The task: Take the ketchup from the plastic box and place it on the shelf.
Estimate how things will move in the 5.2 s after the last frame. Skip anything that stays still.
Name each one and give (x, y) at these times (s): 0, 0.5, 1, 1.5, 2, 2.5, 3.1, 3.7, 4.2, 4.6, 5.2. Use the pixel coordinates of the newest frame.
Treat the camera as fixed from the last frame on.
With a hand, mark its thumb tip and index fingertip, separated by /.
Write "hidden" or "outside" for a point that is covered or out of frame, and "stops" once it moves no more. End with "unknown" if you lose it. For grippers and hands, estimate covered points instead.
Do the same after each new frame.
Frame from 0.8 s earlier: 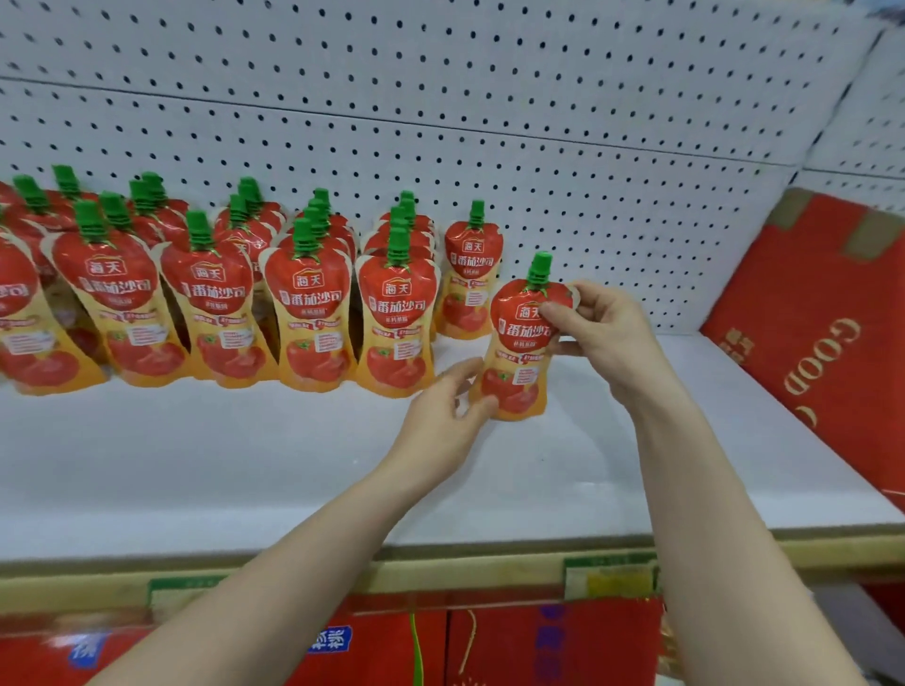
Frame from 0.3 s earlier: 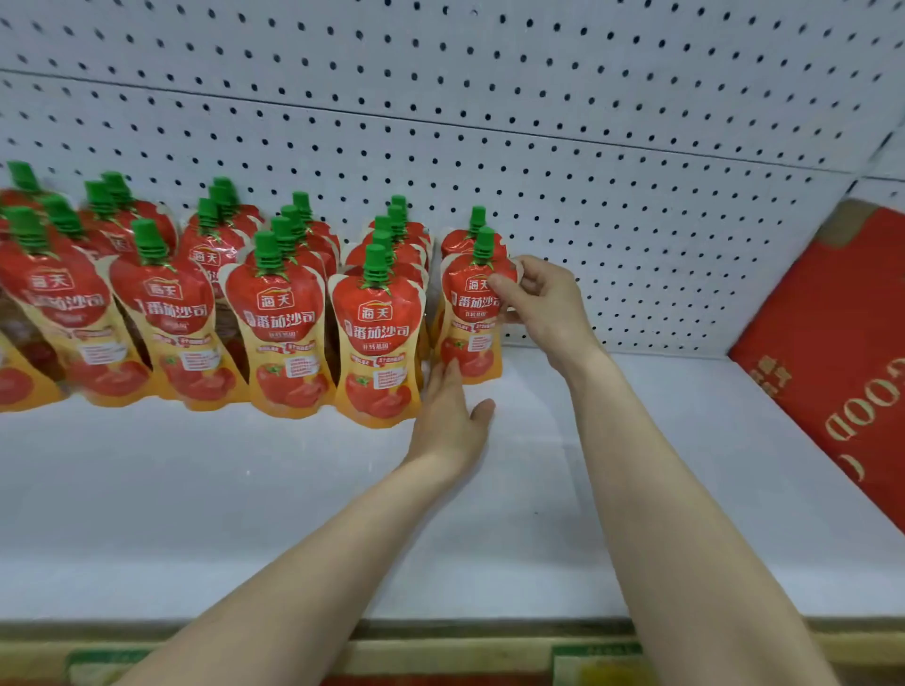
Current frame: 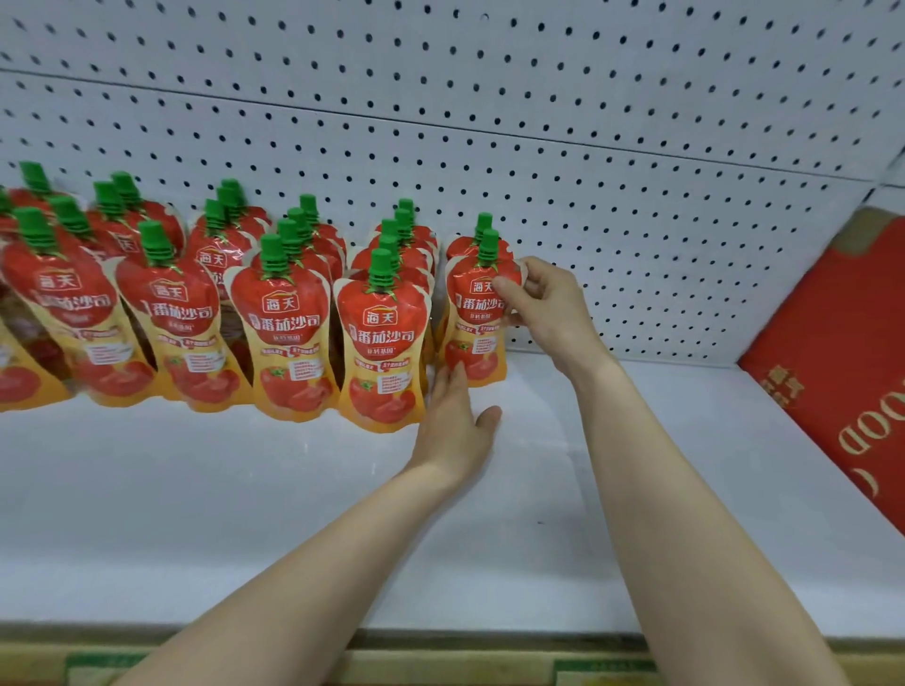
red ketchup pouch with green cap: hidden hidden outside outside outside outside outside outside (472, 431) (456, 354) (402, 322)
red ketchup pouch with green cap: hidden hidden outside outside outside outside outside outside (243, 466) (268, 399) (384, 431)
left hand: (495, 402)/(456, 352) (512, 462)/(511, 416) outside outside outside outside outside outside (260, 415)/(271, 392) (286, 369)/(288, 338) (414, 405)/(414, 363)
right hand: (497, 281)/(493, 280) (613, 429)/(614, 406) outside outside outside outside outside outside (494, 381)/(505, 373) (480, 314)/(491, 311) (409, 367)/(407, 348)

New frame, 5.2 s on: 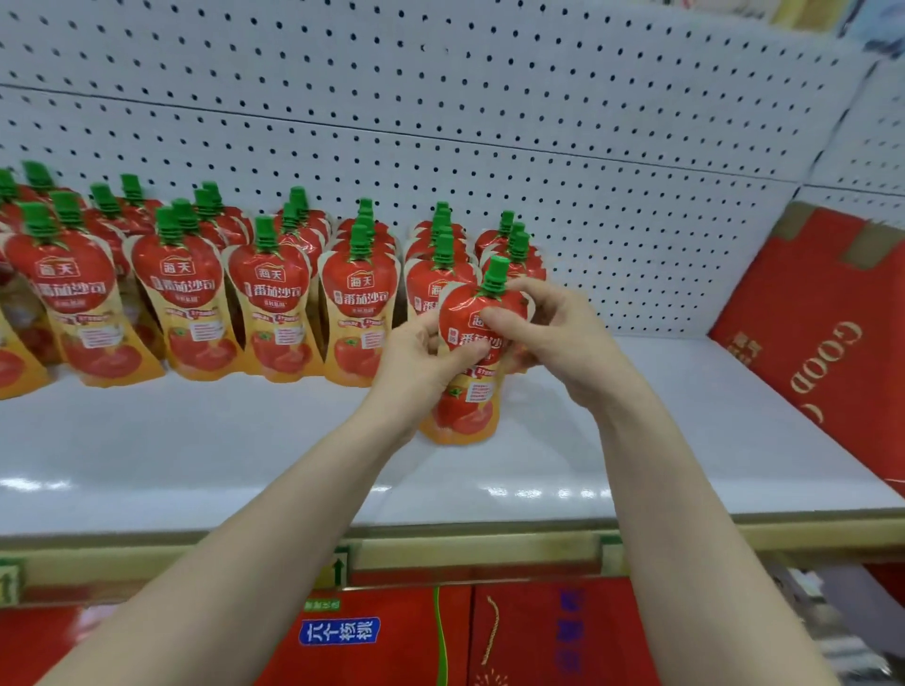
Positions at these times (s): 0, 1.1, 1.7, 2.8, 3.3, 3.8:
red ketchup pouch with green cap: (472, 359) (509, 323) (504, 309) stops
left hand: (488, 343)/(484, 314) (433, 304)/(442, 229) (430, 302)/(425, 225) (334, 273)/(320, 206) (276, 255)/(250, 197) (245, 246)/(257, 196)
right hand: (486, 313)/(480, 302) (482, 354)/(515, 329) (505, 311)/(550, 294) (417, 305)/(467, 255) (345, 267)/(372, 249) (344, 261)/(375, 243)

